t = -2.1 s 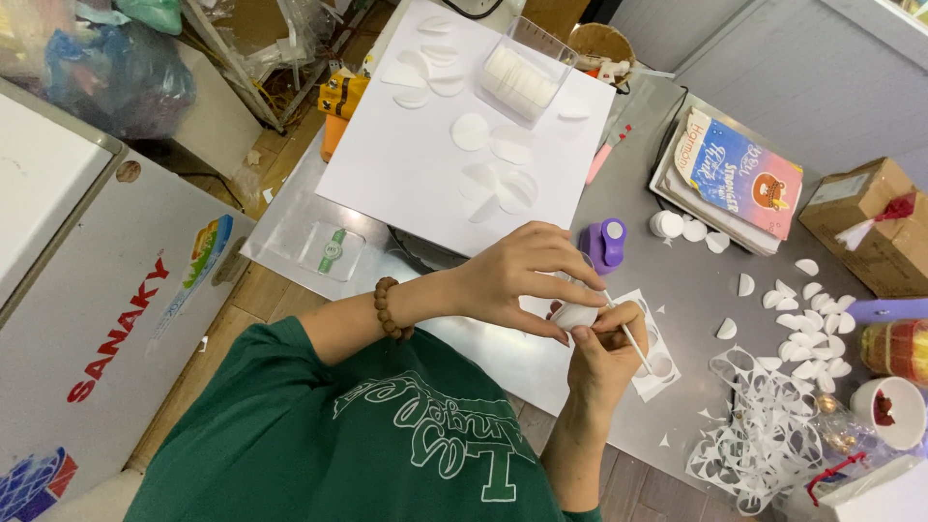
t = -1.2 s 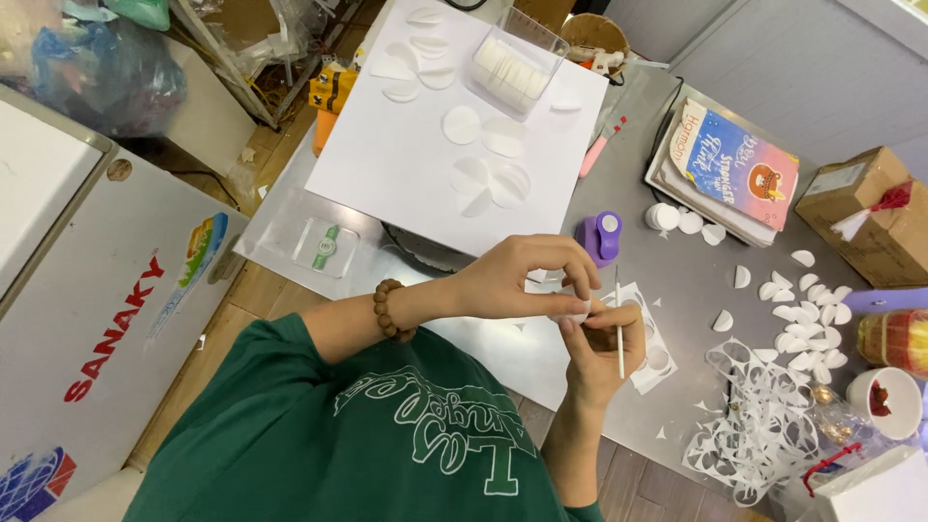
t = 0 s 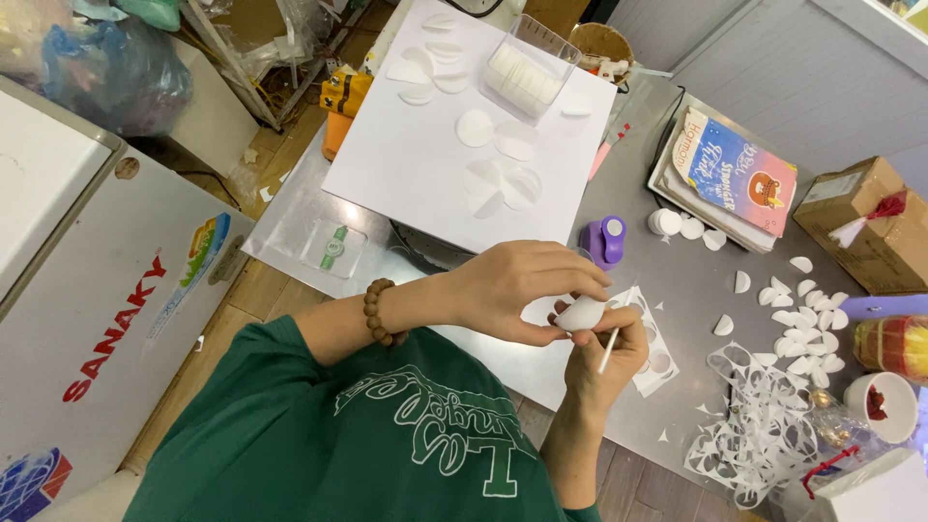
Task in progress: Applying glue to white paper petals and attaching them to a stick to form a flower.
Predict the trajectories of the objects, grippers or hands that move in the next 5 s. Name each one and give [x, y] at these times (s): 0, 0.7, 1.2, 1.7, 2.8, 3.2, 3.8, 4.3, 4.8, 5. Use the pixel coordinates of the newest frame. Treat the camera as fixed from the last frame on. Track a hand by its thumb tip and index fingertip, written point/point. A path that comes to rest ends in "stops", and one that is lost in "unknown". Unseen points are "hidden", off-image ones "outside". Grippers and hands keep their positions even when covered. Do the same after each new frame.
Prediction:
thin white glue brush: [610, 344] [624, 349] [694, 319] [741, 306] [581, 283] [564, 286] [495, 153] [500, 178] [478, 222] [494, 252]
layered white paper petal piece: [580, 313] [596, 322] [677, 310] [693, 299] stops
round white paper petal: [474, 128] [474, 128] [474, 128] [474, 128] [474, 128] [461, 160] [409, 165] [410, 171] [432, 197] [450, 229]
left hand: [567, 335]/[601, 297] [581, 345]/[620, 303] [548, 328]/[578, 282] [613, 361]/[633, 355] [465, 155]/[459, 135] [458, 158]/[454, 151] [410, 173]/[413, 164] [416, 169]/[419, 160] [429, 191]/[426, 169] [443, 186]/[441, 169]
right hand: [581, 331]/[592, 323] [589, 334]/[602, 339] [667, 307]/[680, 315] [755, 282]/[755, 274] [574, 260]/[574, 250] [551, 258]/[553, 252] [458, 158]/[474, 141] [474, 174]/[480, 171] [445, 218]/[454, 203] [458, 240]/[469, 231]

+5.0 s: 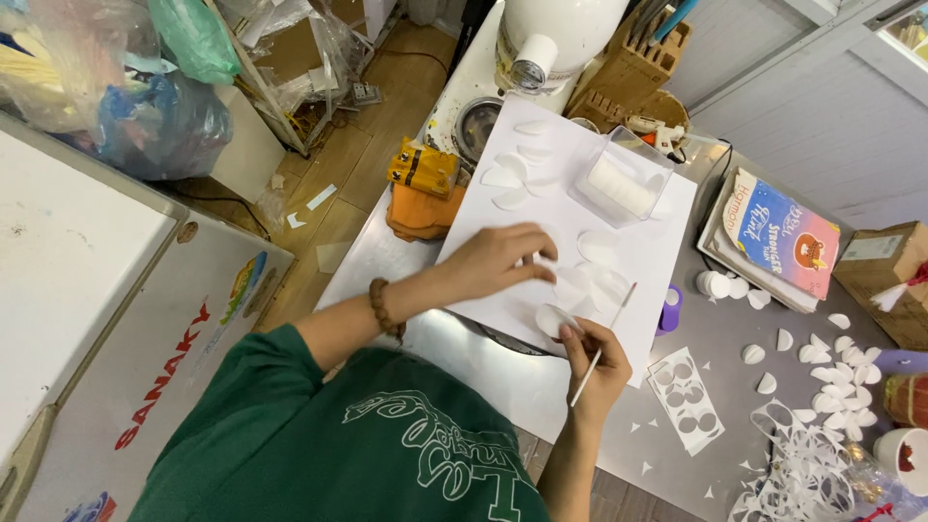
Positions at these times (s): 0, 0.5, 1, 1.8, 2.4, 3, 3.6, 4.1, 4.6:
thin white glue brush: [602, 347] [625, 354] [610, 354] [653, 384] [643, 371] [657, 388] [643, 353] [660, 377] [653, 377]
round white paper petal: [555, 322] [585, 323] [572, 323] [615, 344] [604, 338] [626, 342] [609, 322] [624, 342] [617, 340]
folded white paper petal: [554, 242] [552, 247] [574, 312] [582, 281] [588, 295] [616, 287] stops
folded white paper petal: [597, 246] [597, 246] [597, 246] [597, 246] [597, 246] [610, 245] [623, 313] [631, 337] [626, 336]
left hand: [552, 283]/[548, 263] [544, 233]/[549, 226] [567, 309]/[584, 291] [557, 258]/[563, 246] [563, 272]/[560, 258] [599, 243]/[601, 229] [615, 309]/[640, 304] [555, 286]/[557, 263] [560, 303]/[571, 290]
right hand: [562, 331]/[572, 321] [589, 332]/[603, 323] [576, 335]/[585, 322] [623, 351]/[637, 341] [611, 345]/[622, 338] [639, 352]/[647, 345] [622, 330]/[628, 316] [635, 348]/[643, 340] [630, 347]/[638, 339]

